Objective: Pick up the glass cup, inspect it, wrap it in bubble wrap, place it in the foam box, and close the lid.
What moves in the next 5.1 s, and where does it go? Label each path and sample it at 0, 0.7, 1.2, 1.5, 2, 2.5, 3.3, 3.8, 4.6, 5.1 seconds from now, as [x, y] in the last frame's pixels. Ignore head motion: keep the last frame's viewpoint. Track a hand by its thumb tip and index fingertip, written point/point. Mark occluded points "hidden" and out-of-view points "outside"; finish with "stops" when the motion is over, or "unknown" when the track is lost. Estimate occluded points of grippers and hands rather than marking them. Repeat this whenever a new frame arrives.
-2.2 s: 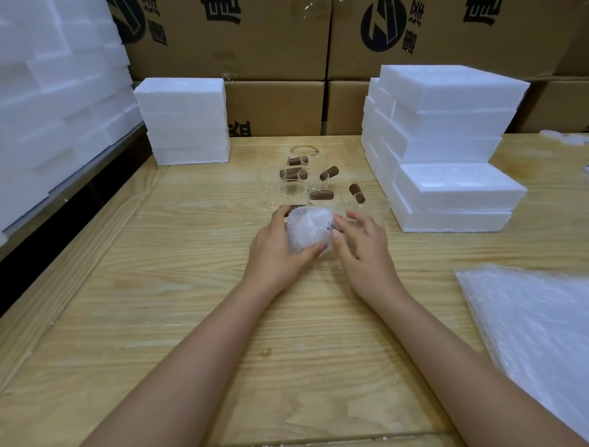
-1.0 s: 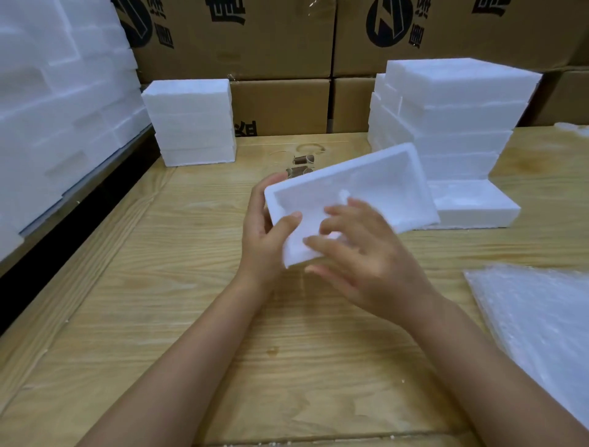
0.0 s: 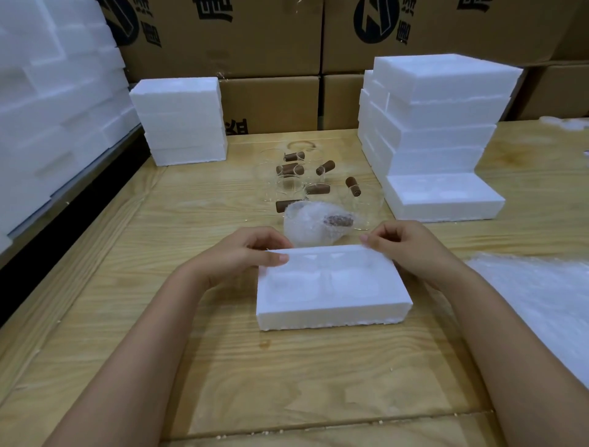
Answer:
bubble-wrapped glass cup: [314, 224] [316, 217] [314, 238] [311, 230] [314, 226] [312, 227] [305, 265] stops
white foam box lid: [444, 195] [444, 195] [444, 195] [444, 195] [444, 195] [444, 195] [444, 195] [444, 195] [440, 197] [422, 173]
left hand: [289, 258]/[294, 253] [287, 222]/[284, 202] [279, 232]/[290, 224] [278, 206]/[286, 226] [288, 221]/[287, 207] [280, 250]/[291, 207] [271, 280]/[280, 257] [291, 290]/[318, 216] [269, 211]/[287, 209] [262, 198]/[276, 189]
right hand: [358, 233]/[367, 248] [355, 223]/[350, 207] [363, 231]/[352, 223] [358, 219]/[350, 229] [361, 219]/[354, 217] [364, 229]/[353, 216] [342, 262]/[339, 257] [346, 246]/[339, 243] [392, 226]/[411, 198] [429, 171]/[433, 175]

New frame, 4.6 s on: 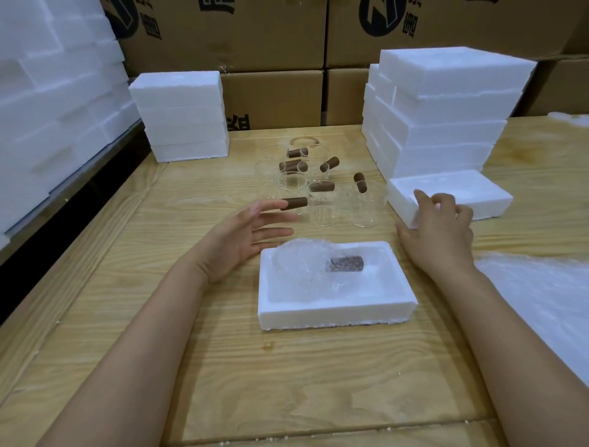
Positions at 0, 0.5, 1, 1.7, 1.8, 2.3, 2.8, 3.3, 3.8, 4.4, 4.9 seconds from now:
white foam box base: [336, 286] [336, 286] [336, 286] [336, 286] [336, 286] [336, 286] [330, 316] [329, 317] [328, 304] [330, 282] [328, 245]
white foam box lid: [449, 195] [433, 170] [365, 154] [344, 244] [340, 248] [340, 259] [331, 260] [334, 262] [331, 252] [332, 235] [327, 204]
left hand: [273, 209]/[290, 207] [265, 196]/[280, 186] [267, 163]/[274, 142] [260, 247]/[272, 219] [265, 253]/[269, 226] [260, 263]/[260, 244] [267, 255]/[291, 232] [256, 251]/[283, 206] [269, 292]/[270, 193] [275, 293]/[280, 214] [260, 251]/[274, 201]
right hand: [399, 224]/[417, 196] [440, 168]/[444, 173] [443, 160]/[420, 152] [397, 228]/[388, 205] [403, 231]/[387, 212] [397, 243]/[380, 224] [393, 250]/[375, 233] [412, 255]/[372, 198] [394, 276]/[361, 235] [384, 296]/[369, 218] [385, 225]/[369, 186]

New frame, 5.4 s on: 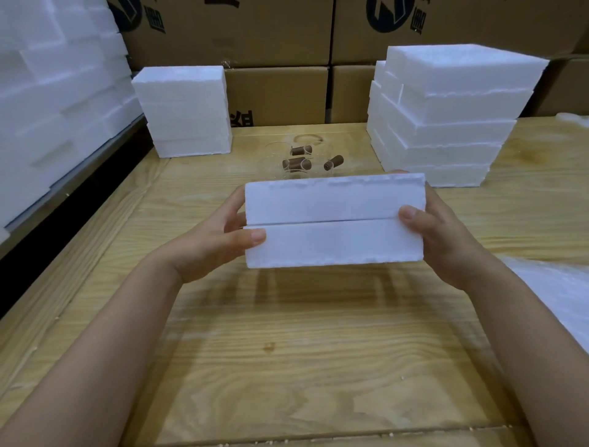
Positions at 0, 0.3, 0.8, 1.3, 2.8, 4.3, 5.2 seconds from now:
white foam box base: [334, 243] [295, 249] [186, 212] [201, 205] [188, 162] stops
white foam box lid: [334, 198] [296, 200] [178, 178] [193, 171] [186, 135] stops
glass cup with wooden handle: [371, 199] [371, 199] [371, 199] [371, 199] [371, 199] [335, 240] [345, 237]
left hand: [265, 236]/[281, 188] [232, 236]/[239, 179] [150, 218]/[126, 168] [203, 218]/[187, 157] [270, 186]/[269, 175] [348, 265]/[338, 225] [344, 256]/[339, 204]
right hand: [399, 210]/[380, 178] [358, 226]/[357, 170] [318, 247]/[298, 237] [314, 250]/[295, 243] [307, 255]/[301, 251] [365, 207]/[355, 205] [355, 198]/[366, 221]

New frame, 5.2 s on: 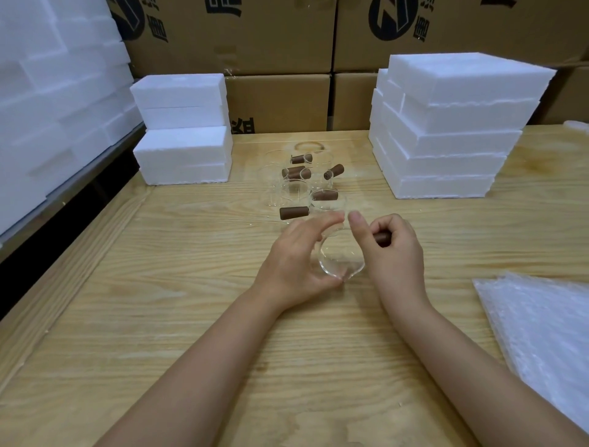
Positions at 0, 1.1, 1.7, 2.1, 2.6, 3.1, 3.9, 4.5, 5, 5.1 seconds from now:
glass cup with wooden handle: [342, 253] [329, 244] [337, 247] [325, 233] [337, 231] [343, 245] [328, 230] [339, 241] stops
left hand: [343, 271]/[337, 217] [338, 267]/[334, 210] [336, 272]/[339, 220] [341, 264]/[331, 213] [353, 277]/[319, 182] [345, 258]/[336, 209] [343, 251]/[322, 197] [350, 258]/[332, 205] [353, 251]/[335, 205] [352, 252]/[335, 205]
right hand: [353, 214]/[365, 235] [341, 231]/[347, 232] [310, 265]/[350, 229] [353, 226]/[356, 213] [378, 208]/[368, 223] [352, 220]/[349, 229] [324, 253]/[337, 215] [352, 217]/[354, 230] [302, 250]/[355, 221] [308, 245]/[355, 222]

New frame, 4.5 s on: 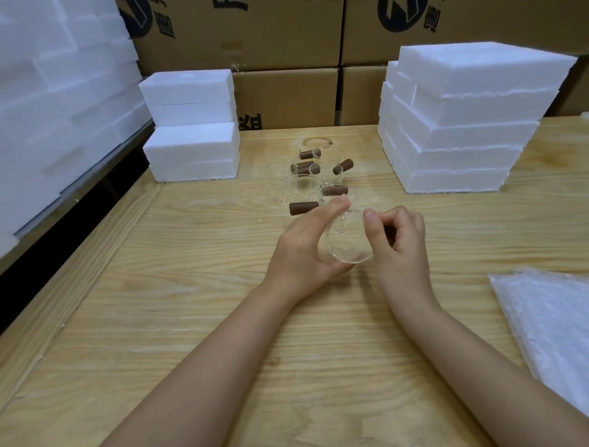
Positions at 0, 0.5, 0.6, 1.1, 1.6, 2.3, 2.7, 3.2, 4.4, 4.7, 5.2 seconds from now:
glass cup with wooden handle: [351, 236] [354, 236] [354, 236] [345, 230] [345, 229] [344, 226] [351, 222] [339, 215] [352, 207] [356, 198] [352, 204]
left hand: [362, 253]/[343, 200] [365, 246]/[346, 199] [363, 247]/[346, 199] [362, 251]/[338, 198] [357, 246]/[332, 194] [369, 254]/[339, 182] [344, 212]/[364, 216] [341, 215]/[340, 199] [350, 229]/[337, 202] [343, 218]/[344, 211] [352, 227]/[340, 209]
right hand: [364, 211]/[366, 225] [313, 245]/[366, 216] [320, 240]/[366, 217] [372, 213]/[362, 217] [363, 218]/[359, 210] [403, 206]/[391, 208] [406, 209]/[399, 202] [350, 233]/[404, 207] [348, 230]/[375, 205] [370, 213]/[367, 202] [369, 214]/[374, 196]

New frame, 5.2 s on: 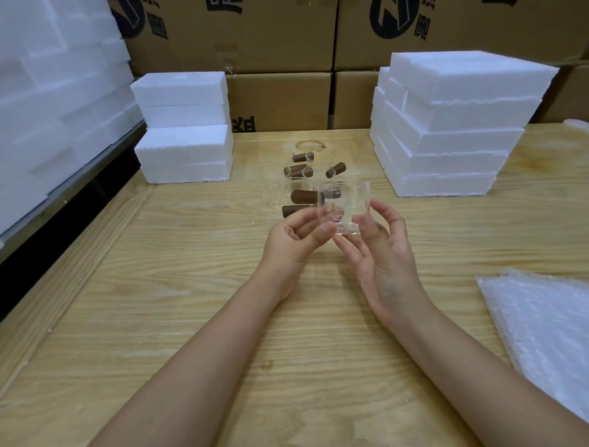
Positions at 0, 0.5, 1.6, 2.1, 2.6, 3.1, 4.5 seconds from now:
glass cup with wooden handle: [344, 207] [351, 207] [345, 217] [335, 228] [339, 227] stops
left hand: [344, 230]/[333, 212] [341, 221]/[335, 210] [353, 227]/[349, 209] [351, 240]/[333, 212] [362, 249]/[324, 199] [368, 243]/[324, 211] [343, 229]/[349, 229]
right hand: [361, 217]/[366, 200] [369, 209]/[348, 203] [369, 206]/[330, 210] [377, 221]/[374, 215] [393, 219]/[379, 237] [373, 205]/[379, 230] [366, 226]/[359, 210]

